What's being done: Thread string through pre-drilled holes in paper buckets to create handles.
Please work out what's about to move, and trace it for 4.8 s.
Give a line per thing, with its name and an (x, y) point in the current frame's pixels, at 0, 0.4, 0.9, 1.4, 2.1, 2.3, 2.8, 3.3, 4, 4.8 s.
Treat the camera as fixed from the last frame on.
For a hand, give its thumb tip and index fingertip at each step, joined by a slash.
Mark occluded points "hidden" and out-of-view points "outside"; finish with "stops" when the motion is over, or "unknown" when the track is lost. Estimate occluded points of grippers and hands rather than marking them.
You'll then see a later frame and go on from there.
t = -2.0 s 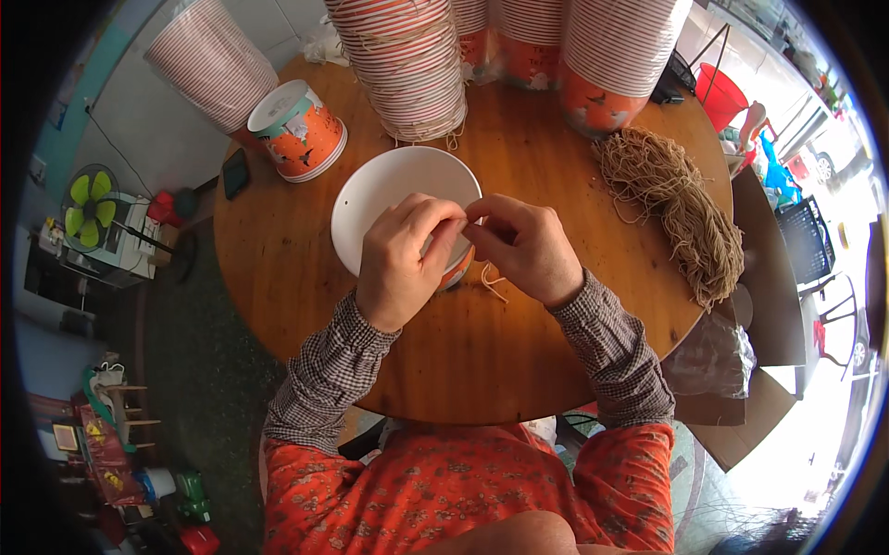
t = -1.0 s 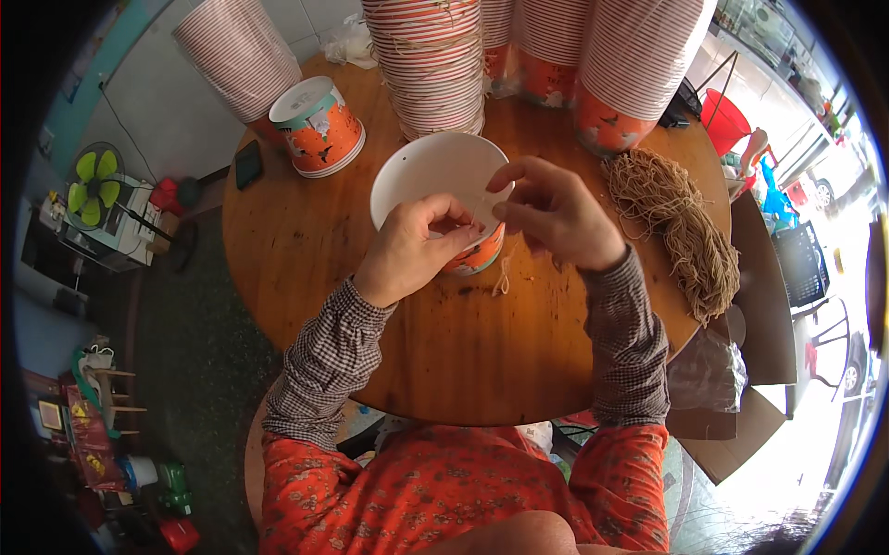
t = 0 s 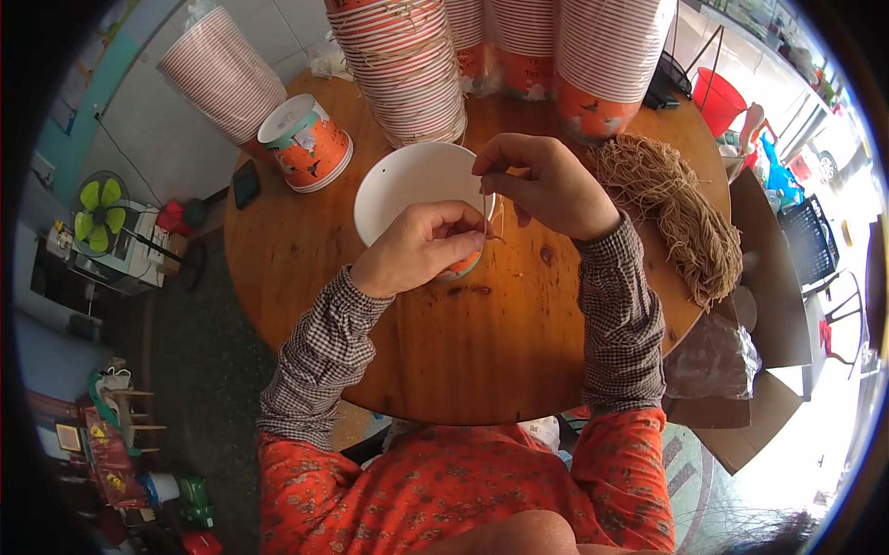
piece of twine: (486, 215) (487, 209) (479, 257) (480, 241) (484, 253) (478, 246) (485, 259) (466, 216) (454, 215) (483, 240)
left hand: (479, 241)/(483, 238) (474, 225)/(476, 225) (465, 211)/(472, 216) (460, 218)/(465, 218) (454, 212)/(468, 208) (449, 205)/(460, 204) (460, 215)/(470, 205) (447, 214)/(457, 209) (447, 192)/(451, 190) (472, 211)/(479, 206)
right hand: (488, 181)/(479, 173) (489, 198)/(483, 189) (480, 200)/(473, 193) (501, 178)/(494, 172) (464, 203)/(458, 194) (472, 191)/(471, 185) (469, 216)/(469, 210) (475, 206)/(476, 206) (466, 227)/(466, 217) (482, 202)/(482, 205)

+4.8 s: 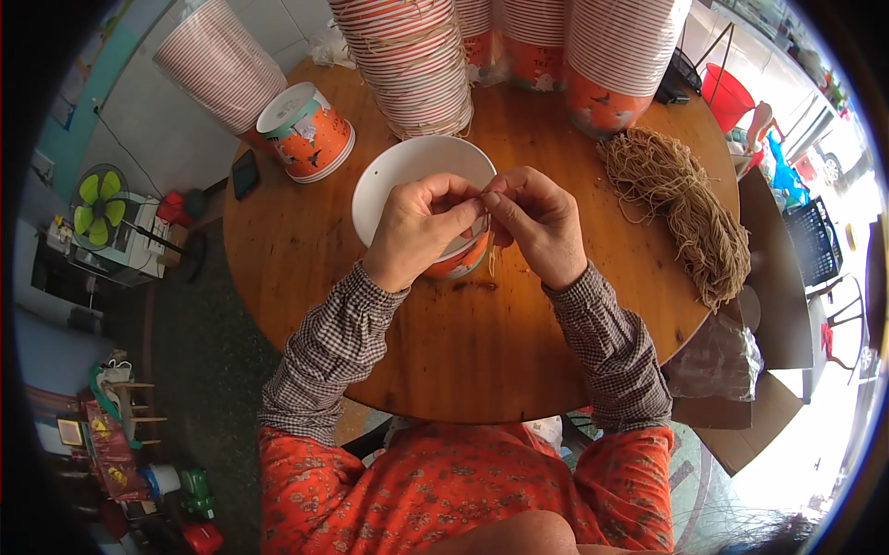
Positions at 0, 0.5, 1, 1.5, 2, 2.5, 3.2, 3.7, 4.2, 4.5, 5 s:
piece of twine: (490, 236) (483, 228) (495, 237) (487, 209) (499, 207) (500, 210) (494, 218) (493, 217) (493, 230) stops
left hand: (480, 206)/(487, 200) (461, 199)/(474, 198) (479, 208)/(487, 205) (467, 199)/(472, 198) (477, 206)/(483, 205) (487, 209)/(495, 203) (482, 214)/(486, 215) (478, 217)/(484, 213) (472, 204)/(475, 203) (473, 209)/(471, 207) (469, 215)/(465, 213)
right hand: (490, 197)/(490, 199) (481, 206)/(484, 194) (493, 199)/(495, 189) (504, 185)/(502, 194) (513, 183)/(514, 189) (518, 183)/(518, 186) (506, 192)/(504, 197) (508, 190)/(507, 194) (500, 214)/(490, 189) (488, 220)/(481, 211) (489, 222)/(491, 219)

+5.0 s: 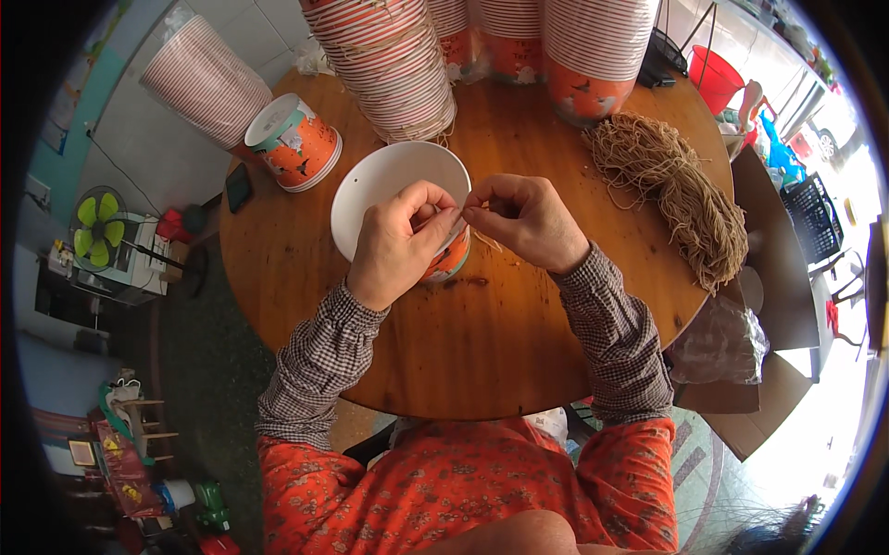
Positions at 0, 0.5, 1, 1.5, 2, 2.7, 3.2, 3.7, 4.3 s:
orange paper bucket: (400, 208) (402, 208) (402, 207) (403, 207) (404, 206) (402, 205) (402, 208) (433, 215) (460, 192)
piece of twine: (474, 229) (467, 215) (477, 204) (474, 212) (481, 217) (472, 210) (484, 206) (546, 184) (524, 214)
left hand: (453, 212)/(448, 210) (457, 203)/(457, 178) (458, 211)/(465, 207) (462, 209)/(465, 216) (465, 215)/(462, 216) (453, 210)/(454, 206) (438, 233)/(434, 232) (446, 268)/(449, 259) (462, 251)/(470, 239)
right hand: (472, 217)/(475, 214) (481, 220)/(482, 211) (493, 202)/(485, 198) (487, 204)/(481, 198) (490, 194)/(489, 194) (480, 222)/(482, 213) (510, 201)/(504, 208) (611, 145)/(600, 146) (534, 214)/(521, 212)

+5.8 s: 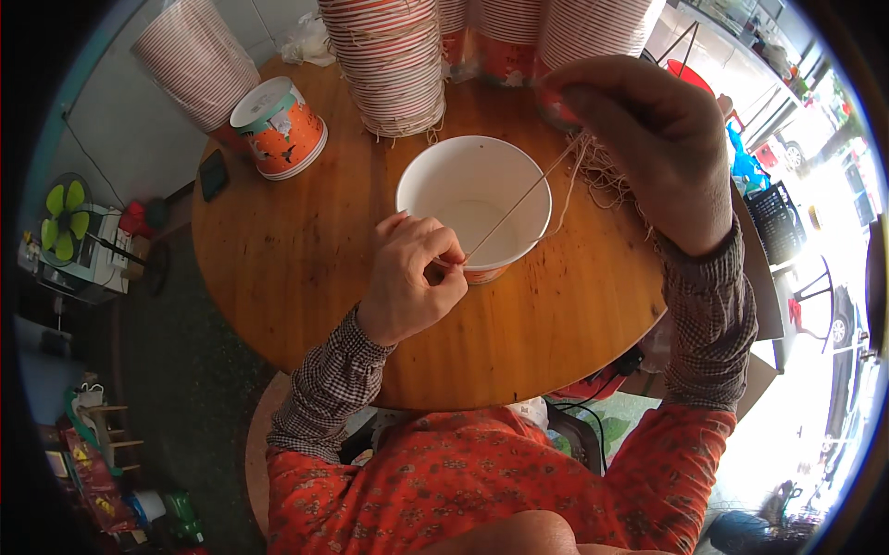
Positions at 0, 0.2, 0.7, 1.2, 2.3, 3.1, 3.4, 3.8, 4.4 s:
orange paper bucket: (474, 207) (479, 208) (445, 226) (436, 223) stops
piece of twine: (535, 187) (545, 184) (548, 135) (463, 189) (444, 239) (452, 206) (465, 183) (483, 192) (490, 208)
left hand: (450, 267)/(453, 264) (460, 273)/(460, 266) (349, 227)/(366, 215) (407, 208)/(444, 214) (436, 221)/(423, 239) (447, 197)/(433, 204) (461, 180)/(450, 180) (477, 190)/(471, 184) (484, 208)/(474, 194)
right hand: (579, 98)/(556, 81) (604, 91)/(579, 96) (725, 120)/(694, 72) (494, 167)/(477, 151) (468, 229)/(453, 236) (459, 209)/(461, 202) (479, 182)/(475, 177) (496, 187)/(488, 188) (501, 189)/(494, 196)

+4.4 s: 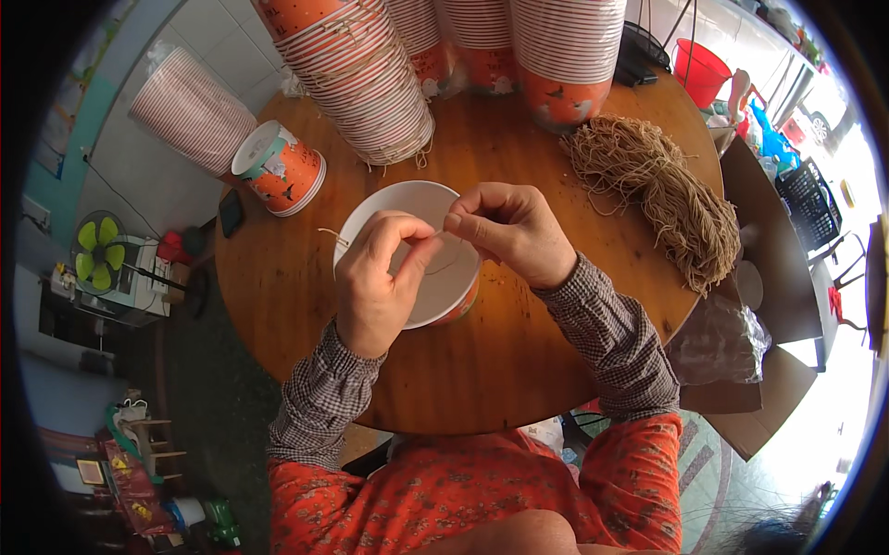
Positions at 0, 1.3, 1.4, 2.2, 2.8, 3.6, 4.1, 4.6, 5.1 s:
orange paper bucket: (408, 254) (404, 243) (405, 243) (372, 263) (373, 264) (390, 251) (404, 251) (405, 250) (420, 246)
piece of twine: (444, 241) (368, 200) (370, 199) (328, 228) (332, 227) (436, 259) (443, 275) (449, 259) (465, 244)
left hand: (439, 242)/(423, 231) (405, 287)/(396, 278) (409, 286)/(398, 278) (414, 274)/(420, 258) (416, 279)/(421, 274) (415, 260)/(421, 254) (435, 278)/(436, 272) (438, 262)/(437, 251) (474, 267)/(469, 237)
right hand: (453, 220)/(451, 227) (447, 263)/(450, 256) (448, 264)/(450, 256) (438, 276)/(439, 264) (438, 275)/(442, 266) (447, 270)/(446, 250) (512, 215)/(514, 206) (467, 273)/(464, 257) (476, 253)/(477, 244)

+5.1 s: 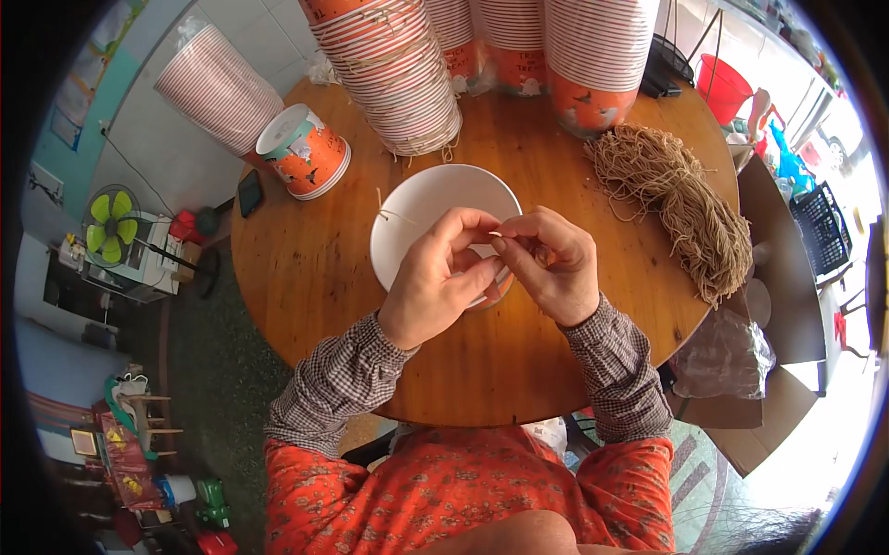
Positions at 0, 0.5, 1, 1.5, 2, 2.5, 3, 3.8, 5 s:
orange paper bucket: (446, 236) (437, 239) (452, 242) (447, 248) (438, 249) (448, 254) (435, 246) (437, 245) (452, 240)
piece of twine: (493, 236) (502, 222) (426, 218) (499, 260) (491, 256) (502, 260) (501, 249) (410, 227) (453, 223)
left hand: (500, 259)/(497, 230) (486, 245)/(491, 245) (508, 249)/(513, 242) (474, 243)/(489, 248) (478, 249)/(488, 253) (491, 252)/(501, 250) (489, 260)/(488, 260) (496, 269)/(498, 239) (486, 261)/(487, 248)
right hand: (502, 245)/(505, 237) (534, 228)/(526, 213) (532, 254)/(502, 236) (525, 251)/(520, 236) (518, 247)/(516, 238) (522, 249)/(520, 239) (531, 257)/(531, 247) (510, 271)/(499, 254) (507, 266)/(511, 256)

